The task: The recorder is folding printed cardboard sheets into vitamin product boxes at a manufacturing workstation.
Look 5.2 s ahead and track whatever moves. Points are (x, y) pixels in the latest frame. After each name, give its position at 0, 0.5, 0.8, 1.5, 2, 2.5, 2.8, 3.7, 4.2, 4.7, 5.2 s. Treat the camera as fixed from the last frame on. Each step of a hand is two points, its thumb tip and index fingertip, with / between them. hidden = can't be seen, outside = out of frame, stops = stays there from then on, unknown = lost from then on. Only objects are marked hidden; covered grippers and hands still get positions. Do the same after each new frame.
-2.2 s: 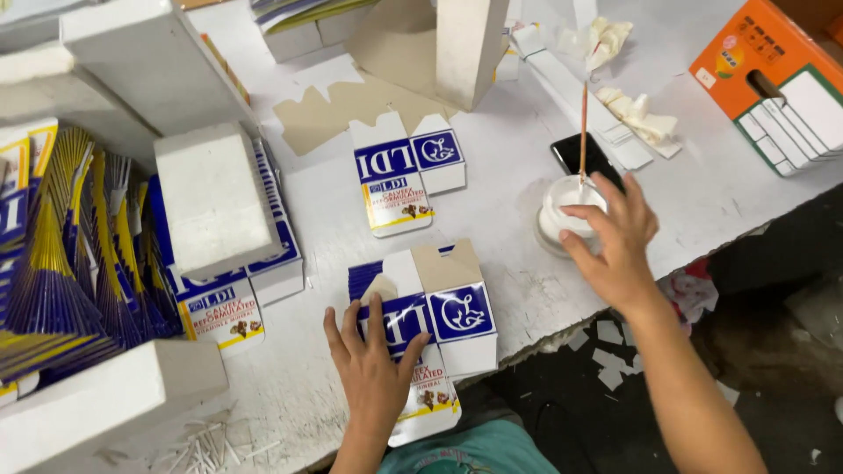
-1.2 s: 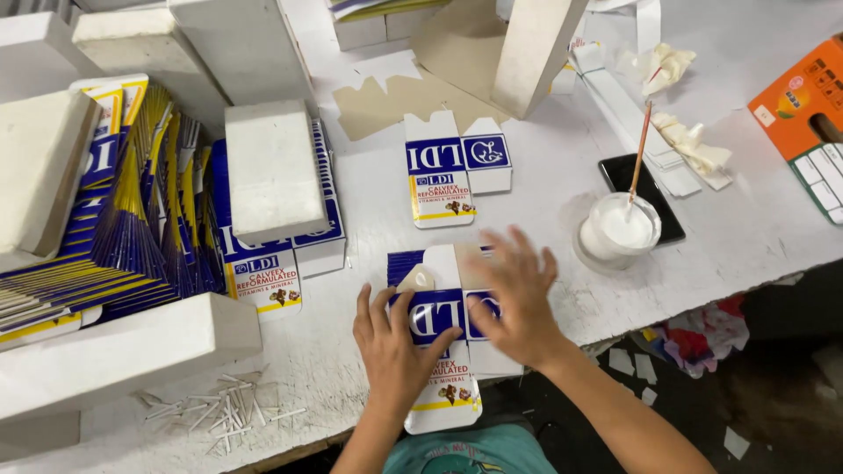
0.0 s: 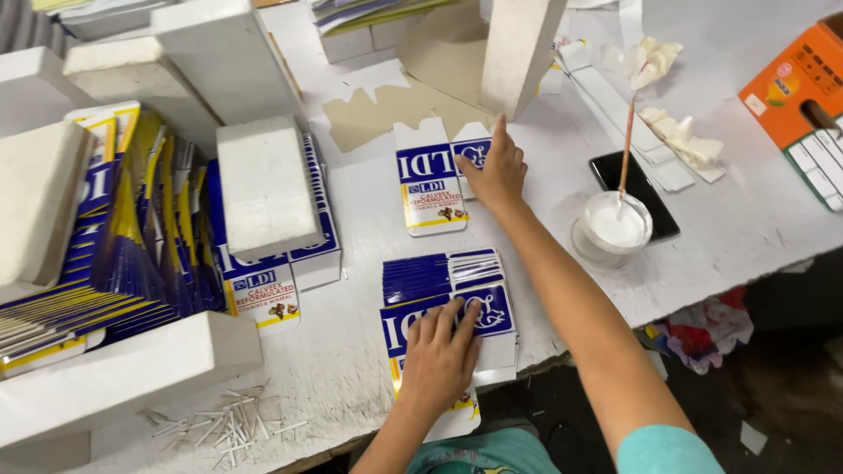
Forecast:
blue and white LDI carton blank: (437, 175) (462, 169) (431, 334) (446, 335) (452, 333) (446, 334) (463, 356) (445, 339) hidden hidden hidden
blue and white LDI carton blank: hidden hidden (440, 172) (440, 172) (440, 172) (440, 172) (440, 172) (441, 174) (428, 337) (436, 364) (456, 329)
left hand: (473, 340)/(473, 302) (463, 353)/(462, 316) (396, 324)/(400, 284) (442, 330)/(404, 286) (466, 343)/(409, 298) (460, 341)/(399, 304) (435, 322)/(425, 307) (486, 343)/(476, 304) (370, 331)/(416, 303) (386, 313)/(405, 302) (455, 343)/(411, 292)
right hand: (462, 168)/(504, 121) (538, 166)/(655, 97) (491, 301)/(532, 231) (492, 306)/(528, 241) (515, 288)/(508, 266) (450, 314)/(440, 281) (525, 282)/(540, 244) (467, 164)/(496, 110) (499, 297)/(540, 218) (488, 314)/(485, 284) (538, 272)/(579, 222)

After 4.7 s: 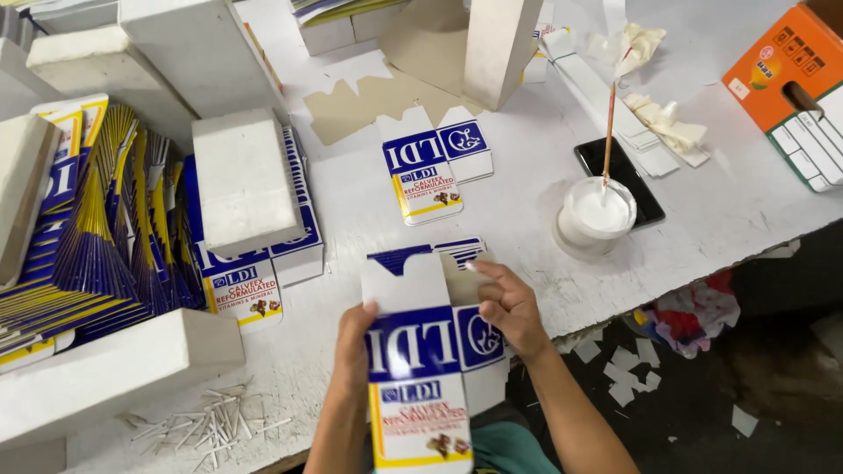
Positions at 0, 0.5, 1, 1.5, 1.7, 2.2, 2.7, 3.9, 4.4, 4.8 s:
blue and white LDI carton blank: (425, 355) (445, 319) (441, 318) (438, 319) (437, 321) (435, 326) (441, 355) hidden hidden hidden
blue and white LDI carton blank: (431, 165) (431, 165) (431, 165) (431, 165) (431, 165) (431, 165) (431, 165) (419, 338) (428, 359) (427, 348)
left hand: (377, 304)/(397, 294) (446, 334)/(401, 283) (444, 334)/(392, 287) (444, 332)/(388, 288) (443, 332)/(388, 290) (441, 330)/(391, 292) (403, 306)/(400, 305) (335, 322)/(381, 266) (374, 302)/(384, 330) (393, 318)/(392, 307)
right hand: (480, 306)/(477, 276) (530, 263)/(572, 212) (575, 230)/(598, 209) (503, 267)/(498, 245) (501, 271)/(494, 256) (441, 306)/(432, 277) (492, 283)/(502, 239) (484, 300)/(529, 220) (490, 299)/(470, 266) (490, 284)/(483, 259)

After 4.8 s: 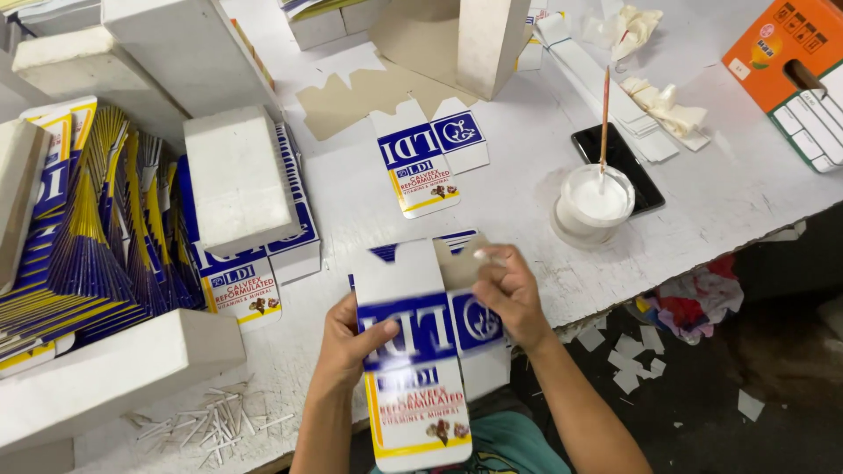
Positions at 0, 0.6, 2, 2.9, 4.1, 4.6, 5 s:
blue and white LDI carton blank: (421, 349) (429, 325) (428, 326) (429, 337) hidden hidden hidden
blue and white LDI carton blank: (424, 157) (424, 157) (424, 157) (442, 129) (443, 370) (425, 345) (441, 310)
left hand: (387, 320)/(386, 309) (444, 334)/(387, 286) (387, 306)/(383, 304) (452, 337)/(457, 297) (377, 313)/(407, 307) (371, 306)/(387, 289) (446, 317)/(381, 266)
right hand: (484, 281)/(475, 257) (496, 278)/(489, 242) (476, 273)/(483, 233) (491, 99)/(530, 41) (490, 300)/(463, 259) (476, 288)/(469, 249) (484, 278)/(506, 218)

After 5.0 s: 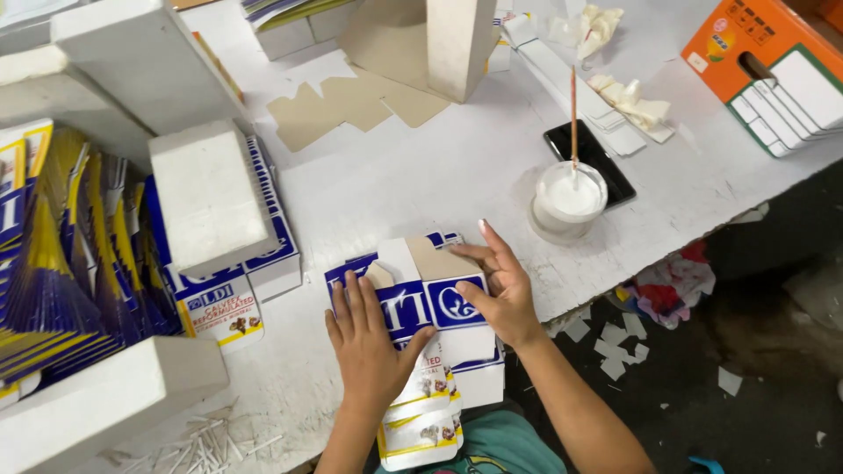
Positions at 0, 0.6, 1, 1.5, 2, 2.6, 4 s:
blue and white LDI carton blank: (421, 323) (423, 325) (423, 319) (415, 327) (410, 327) (418, 350) (414, 424)
stack of folded LDI cartons: (408, 308) (408, 308) (408, 308) (408, 308) (408, 308) (408, 308) (460, 376)
left hand: (429, 327)/(360, 279) (430, 335)/(367, 285) (429, 335)/(370, 293) (430, 334)/(370, 294) (427, 335)/(367, 297) (369, 314)/(364, 311) (426, 446)/(425, 334)
right hand: (465, 285)/(483, 223) (547, 227)/(567, 201) (548, 226)/(568, 199) (478, 273)/(470, 255) (410, 316)/(395, 284) (462, 282)/(466, 238) (511, 406)/(546, 355)

